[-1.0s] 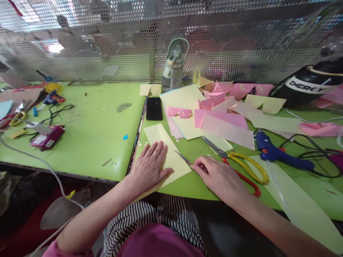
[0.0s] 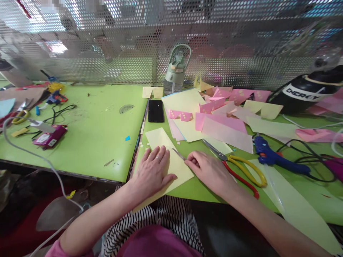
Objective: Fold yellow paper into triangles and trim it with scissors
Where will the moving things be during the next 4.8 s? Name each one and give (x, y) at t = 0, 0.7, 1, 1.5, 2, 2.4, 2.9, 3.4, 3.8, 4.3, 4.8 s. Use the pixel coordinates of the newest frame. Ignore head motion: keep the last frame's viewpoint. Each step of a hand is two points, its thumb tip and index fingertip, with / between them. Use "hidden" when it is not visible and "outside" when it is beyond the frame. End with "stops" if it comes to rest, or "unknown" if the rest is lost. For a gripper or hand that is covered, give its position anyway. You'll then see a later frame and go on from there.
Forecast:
yellow paper folded into a triangle: (173, 170) (172, 180) (171, 188) (170, 189) (169, 196) stops
thin metal tweezers: (180, 155) (176, 159) (175, 156) (172, 150) (177, 159) (177, 157) (175, 154) (170, 148) (172, 149) stops
right hand: (188, 159)/(190, 164) (183, 161)/(187, 166) (183, 160)/(187, 164) (180, 154)/(184, 159) (185, 163)/(188, 168) (181, 158)/(185, 163) (181, 157)/(185, 162) (175, 151)/(179, 155) (176, 150)/(181, 156) stops

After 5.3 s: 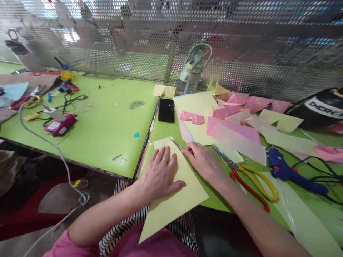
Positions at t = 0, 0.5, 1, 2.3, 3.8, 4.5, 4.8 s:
yellow paper folded into a triangle: (173, 198) (173, 198) (172, 191) (178, 181) (196, 151) (179, 161) (176, 161)
rectangular yellow paper strip: (162, 141) hidden hidden (210, 131) (210, 127) stops
thin metal tweezers: (178, 146) (175, 142) (187, 145) (192, 148) stops
right hand: (183, 148)/(186, 153) (182, 144)/(184, 148) (190, 153)/(195, 154) (214, 131)/(216, 127) (217, 149)/(227, 160) (197, 161)/(194, 151) (189, 180)/(186, 172)

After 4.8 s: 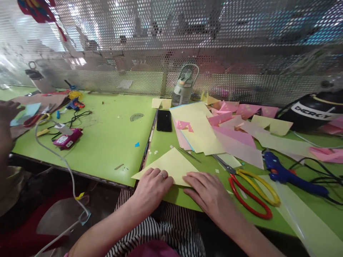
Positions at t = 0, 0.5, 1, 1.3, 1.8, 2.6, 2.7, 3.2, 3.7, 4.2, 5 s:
left hand: (169, 182)/(168, 183) (172, 191)/(170, 194) (169, 191)/(169, 195) (166, 189)/(165, 192) (158, 182)/(155, 187) (152, 184)/(150, 188) (153, 185)/(150, 189) (152, 185)/(147, 189) (145, 185)/(141, 188) (131, 183)/(133, 176) (187, 222)/(182, 188)
right hand: (188, 186)/(185, 179) (187, 190)/(183, 191) (185, 191)/(182, 193) (185, 187)/(187, 192) (185, 186)/(191, 191) (182, 182)/(194, 190) (182, 183)/(195, 190) (184, 183)/(197, 189) (195, 185)/(204, 189) (194, 184)/(204, 189) (199, 184)/(208, 193)

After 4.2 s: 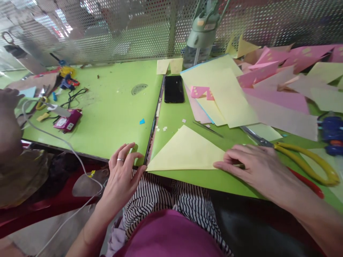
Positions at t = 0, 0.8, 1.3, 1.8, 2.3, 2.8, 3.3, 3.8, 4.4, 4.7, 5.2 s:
yellow paper folded into a triangle: (186, 152) (190, 149) (190, 149) (191, 147) (191, 147) (192, 150) (192, 152) (195, 156) stops
left hand: (140, 164)/(141, 157) (206, 201)/(200, 167) (206, 200)/(200, 168) (198, 193)/(200, 167) (178, 196)/(168, 155) (165, 188)/(158, 153) (161, 181)/(154, 154) (183, 184)/(186, 172) (184, 171)/(182, 174) (184, 166)/(177, 168) (162, 160)/(154, 160)
right hand: (217, 163)/(228, 167) (224, 163)/(233, 171) (243, 166)/(249, 172) (192, 193)/(199, 164) (190, 189)/(199, 162) (216, 199)/(236, 172) (231, 192)/(251, 169) (210, 185)/(209, 178) (218, 177)/(214, 181) (215, 172)/(216, 179) (213, 171)/(221, 180)

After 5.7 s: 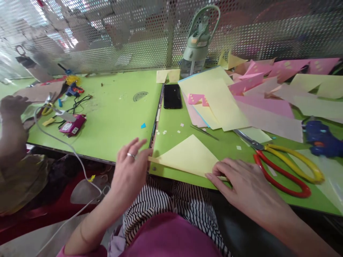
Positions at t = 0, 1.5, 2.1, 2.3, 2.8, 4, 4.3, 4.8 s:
left hand: (149, 161)/(157, 154) (199, 204)/(199, 176) (199, 202)/(198, 176) (198, 203)/(198, 176) (201, 204)/(200, 176) (199, 202)/(202, 177) (201, 201)/(202, 176) (194, 204)/(187, 164)
right hand: (210, 172)/(217, 178) (250, 181)/(245, 182) (239, 183)/(238, 189) (238, 182)/(239, 189) (242, 184)/(242, 189) (251, 186)/(248, 183) (244, 196)/(229, 175) (195, 196)/(205, 173)

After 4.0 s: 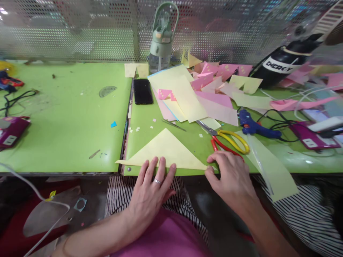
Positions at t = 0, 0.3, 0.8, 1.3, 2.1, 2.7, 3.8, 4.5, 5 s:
yellow paper folded into a triangle: (166, 148) (166, 148) (167, 147) (163, 161) (175, 155) (178, 144) (162, 146) (156, 149) (156, 144)
left hand: (174, 188)/(174, 165) (175, 187)/(175, 164) (169, 191)/(161, 156) (148, 183)/(148, 164) (126, 158)/(135, 153) (152, 119)/(149, 127) (139, 140)/(146, 139) (149, 175)/(153, 164) (156, 175)/(156, 159)
right hand: (210, 163)/(208, 162) (206, 174)/(194, 159) (170, 184)/(176, 162) (177, 178)/(175, 172) (197, 163)/(189, 162) (188, 128)/(187, 131) unknown

